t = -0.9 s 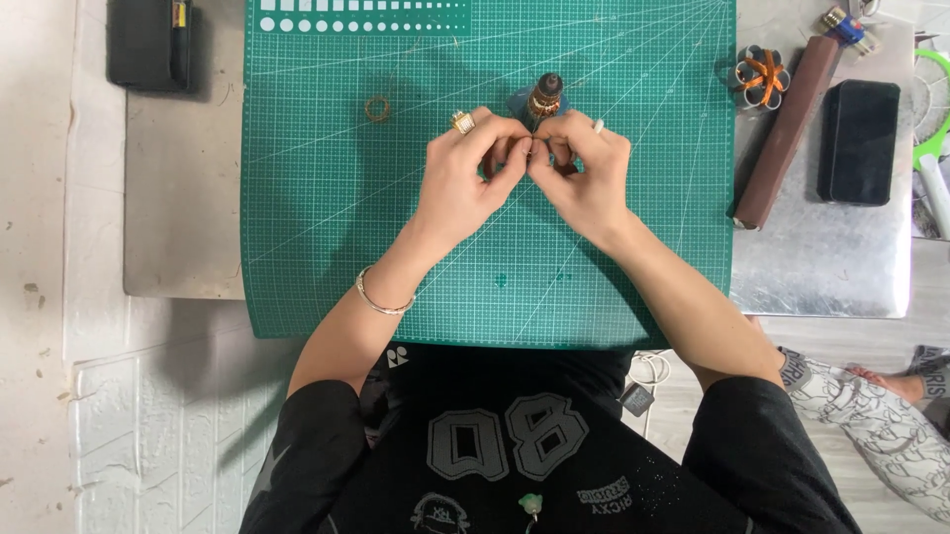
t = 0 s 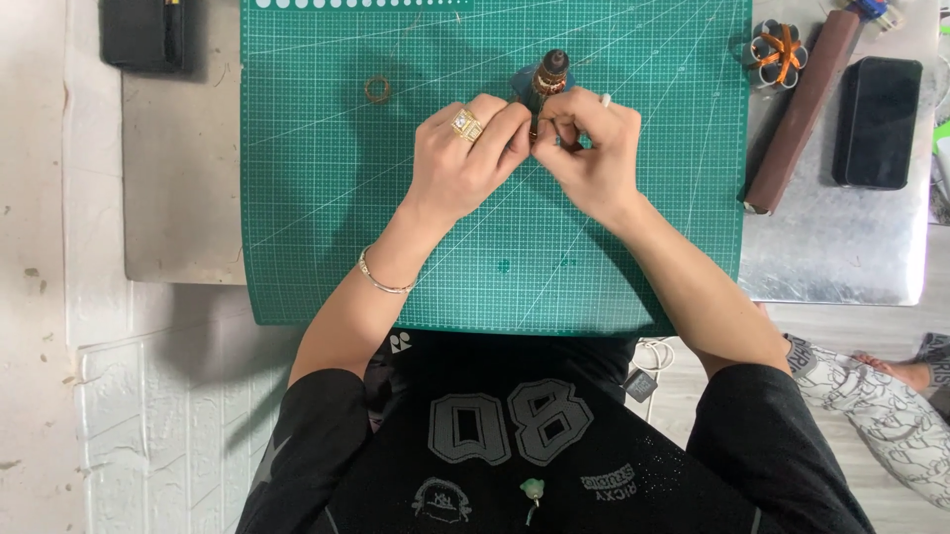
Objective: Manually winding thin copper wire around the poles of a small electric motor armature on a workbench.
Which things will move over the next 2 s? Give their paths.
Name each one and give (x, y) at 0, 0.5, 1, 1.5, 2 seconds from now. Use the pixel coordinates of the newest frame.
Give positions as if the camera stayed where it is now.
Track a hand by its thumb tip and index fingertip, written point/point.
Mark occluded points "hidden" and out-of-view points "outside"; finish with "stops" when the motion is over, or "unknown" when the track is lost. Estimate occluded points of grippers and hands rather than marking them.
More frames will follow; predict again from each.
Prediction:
right hand: (547, 120)/(547, 131) (545, 116)/(541, 118) (564, 107)/(551, 93) (562, 109)/(548, 92) (551, 106)/(540, 97)

